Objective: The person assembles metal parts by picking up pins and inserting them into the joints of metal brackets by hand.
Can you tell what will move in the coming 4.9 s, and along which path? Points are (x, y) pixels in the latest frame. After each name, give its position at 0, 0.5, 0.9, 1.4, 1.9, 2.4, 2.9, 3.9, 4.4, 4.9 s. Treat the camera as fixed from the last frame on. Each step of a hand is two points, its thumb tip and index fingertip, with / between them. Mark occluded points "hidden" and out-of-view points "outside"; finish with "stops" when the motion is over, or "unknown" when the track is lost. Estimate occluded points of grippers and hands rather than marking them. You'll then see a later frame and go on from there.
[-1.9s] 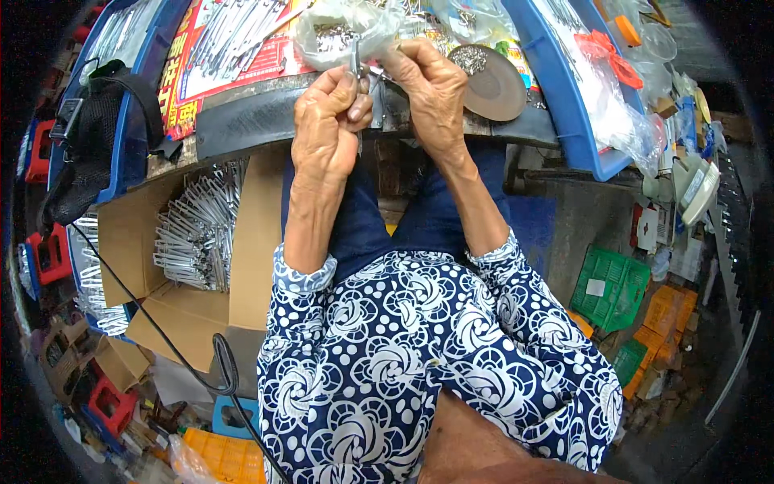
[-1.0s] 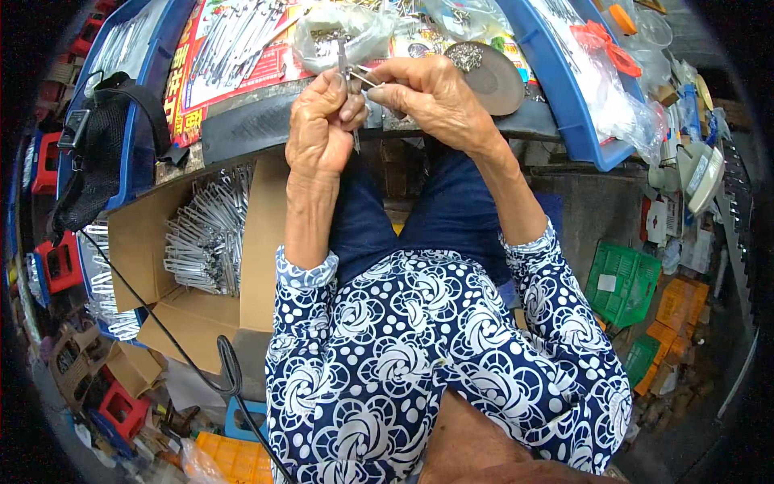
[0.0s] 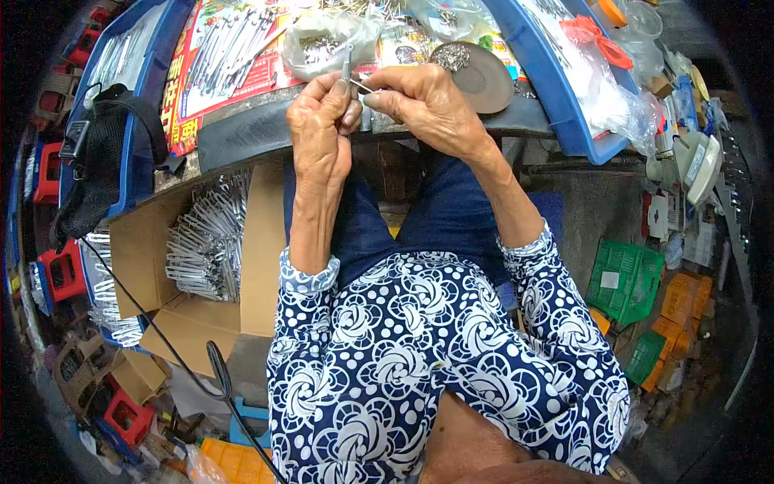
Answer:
silver metal bracket arm: (345, 92) (354, 96) (359, 96) (364, 96) (355, 102) (336, 106) (333, 111) (326, 122) stops
thin metal pin: (362, 86) (370, 88) (378, 93) (378, 103) (366, 106) (350, 100) (338, 105) (326, 101) stops
left hand: (345, 79)/(348, 77) (358, 81)/(360, 75) (360, 87)/(365, 82) (361, 100)/(364, 96) (355, 105)/(358, 98) (340, 104)/(341, 95) (341, 116)/(337, 106) (329, 101)/(329, 92) stops
right hand: (372, 99)/(367, 89) (382, 100)/(381, 99) (386, 102)/(390, 102) (387, 115)/(385, 104) (376, 116)/(372, 104) (371, 108)/(367, 114) (370, 113)/(369, 115) (387, 84)/(382, 80) (387, 87)/(391, 73) (375, 82)/(384, 73)

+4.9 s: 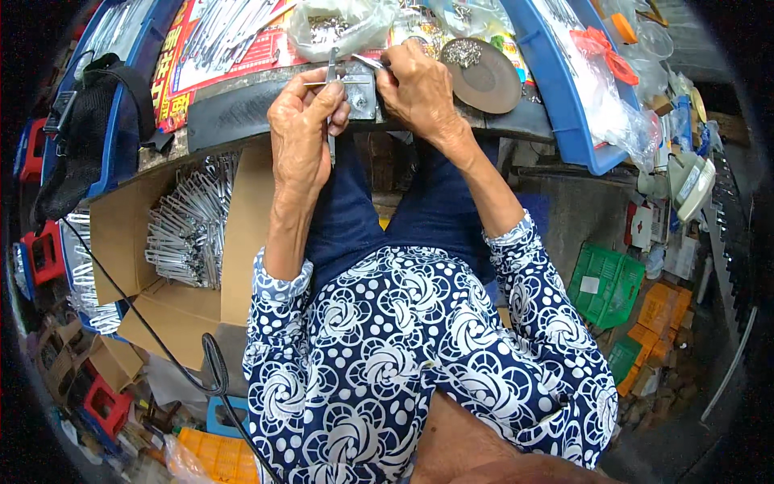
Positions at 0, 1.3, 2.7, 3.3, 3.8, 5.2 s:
silver metal bracket arm: (331, 104) (360, 97) (375, 93) (359, 101) (361, 114) (356, 126)
silver metal bracket arm: (383, 68) (429, 109) (401, 111) (394, 113) (409, 124) (368, 128)
thin metal pin: (334, 82) (364, 73) (374, 93) (361, 89) (369, 98) (351, 103)
left hand: (339, 86)/(336, 74) (365, 71)/(361, 62) (379, 98)/(373, 81) (369, 90)/(367, 83) (369, 100)/(365, 87) (355, 103)/(350, 92)
right hand: (382, 70)/(392, 61) (434, 73)/(413, 78) (413, 80)/(394, 76) (397, 87)/(387, 86) (405, 101)/(402, 98) (371, 100)/(368, 101)

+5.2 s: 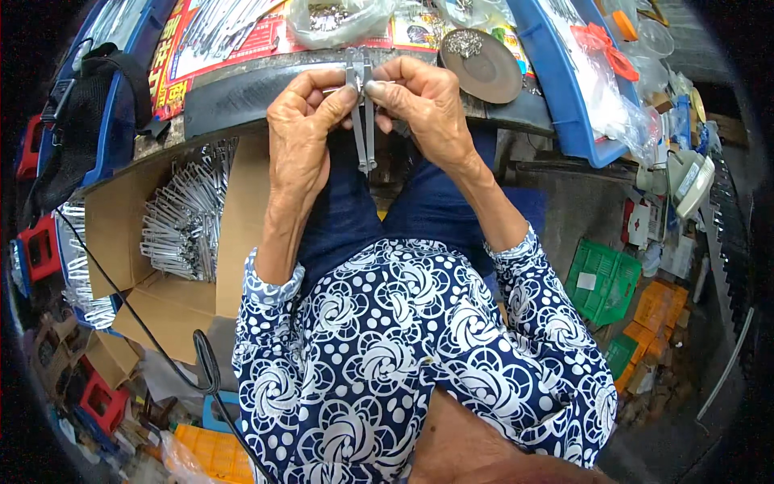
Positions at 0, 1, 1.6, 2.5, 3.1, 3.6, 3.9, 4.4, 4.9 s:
silver metal bracket arm: (356, 111) (357, 109) (360, 85) (359, 80) (360, 78) (354, 78) stops
silver metal bracket arm: (369, 110) (370, 109) (373, 85) (371, 80) (373, 78) (366, 78) stops
thin metal pin: (351, 88) (356, 83) (368, 59) (366, 53) (366, 54) (360, 53) (365, 56) stops
left hand: (355, 89)/(350, 77) (358, 89)/(357, 75) (373, 95)/(376, 92) (370, 96)/(370, 92) (369, 93)/(374, 89) (363, 91)/(367, 88) stops
right hand: (372, 85)/(368, 87) (375, 86)/(372, 88) (368, 64)/(368, 59) (361, 55)/(363, 61) (365, 47)/(369, 29) (356, 52)/(367, 26) (357, 58)/(364, 28) (356, 62)/(363, 31) (365, 57)/(357, 54)

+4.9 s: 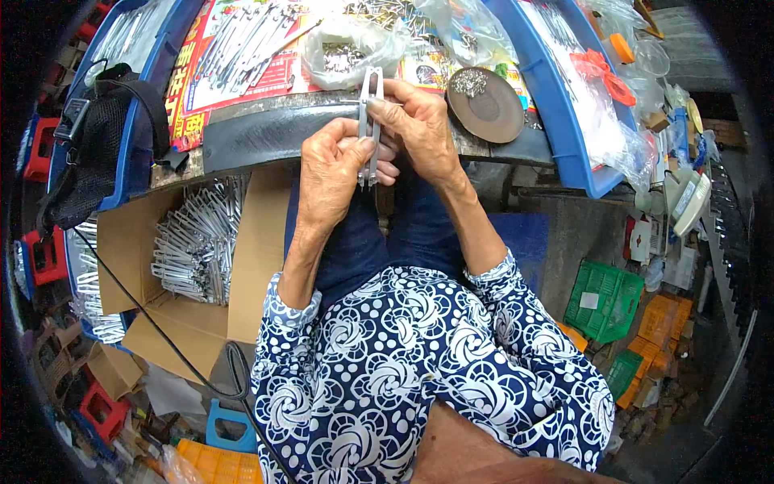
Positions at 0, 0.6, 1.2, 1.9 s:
left hand: (373, 138)/(377, 136) (371, 136)/(374, 134) (378, 133)/(382, 131) (373, 116)/(375, 114)
right hand: (377, 103)/(369, 98) (367, 99)/(370, 105) (379, 101)/(379, 106) (376, 85)/(373, 91)

